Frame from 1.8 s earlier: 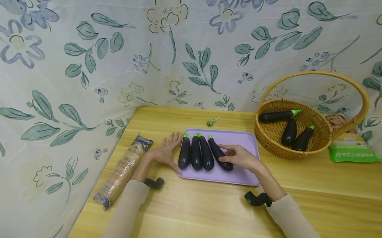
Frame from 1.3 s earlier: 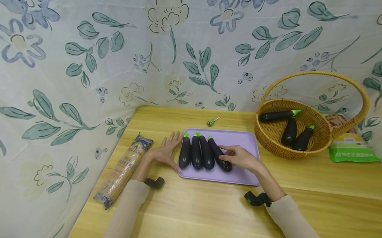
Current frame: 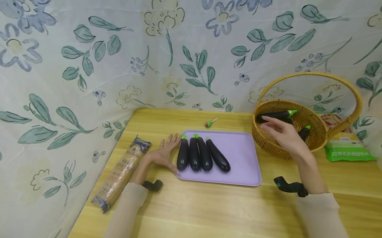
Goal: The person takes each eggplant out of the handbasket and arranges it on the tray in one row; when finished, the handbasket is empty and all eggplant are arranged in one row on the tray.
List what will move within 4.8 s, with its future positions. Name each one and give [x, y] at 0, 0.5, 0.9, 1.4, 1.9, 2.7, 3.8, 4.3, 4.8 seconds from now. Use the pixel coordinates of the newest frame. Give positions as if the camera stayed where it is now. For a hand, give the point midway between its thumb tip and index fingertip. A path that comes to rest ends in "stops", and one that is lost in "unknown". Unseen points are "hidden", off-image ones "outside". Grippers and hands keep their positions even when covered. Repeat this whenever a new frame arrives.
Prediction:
dark purple eggplant: [288, 122] [288, 122] [286, 132] [286, 132] [286, 130] [285, 127] [243, 148] [229, 154] [227, 157]
right hand: [266, 121] [295, 116] [295, 119] [293, 122] unknown

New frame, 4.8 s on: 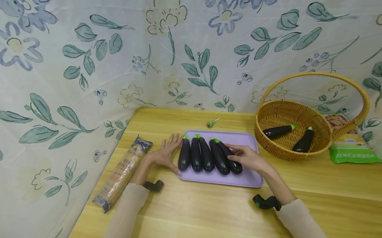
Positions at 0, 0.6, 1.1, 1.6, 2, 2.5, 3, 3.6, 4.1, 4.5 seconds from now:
right hand: [229, 151] [230, 151] [237, 148] [276, 127] [290, 125] [287, 123] [282, 123] [282, 123] [283, 123] [287, 116]

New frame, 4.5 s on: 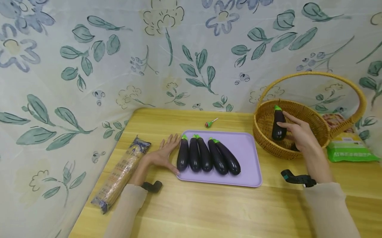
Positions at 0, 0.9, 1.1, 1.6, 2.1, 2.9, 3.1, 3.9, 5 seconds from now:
dark purple eggplant: [279, 124] [246, 151] [242, 153] [239, 156] stops
right hand: [284, 115] [248, 144] [242, 147] [240, 150] [239, 151] [239, 150] [241, 148] [301, 120] [306, 129]

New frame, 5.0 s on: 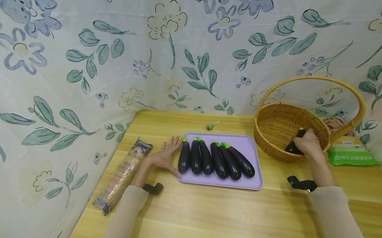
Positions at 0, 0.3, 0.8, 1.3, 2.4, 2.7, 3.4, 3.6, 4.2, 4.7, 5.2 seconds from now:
dark purple eggplant: [296, 142] [293, 142] [291, 140] [290, 140] [285, 135] [270, 147] [256, 161] stops
right hand: [307, 132] [303, 132] [300, 132] [297, 132] [291, 128] [274, 140] [256, 153] [255, 153] [254, 154] [256, 154] [257, 155]

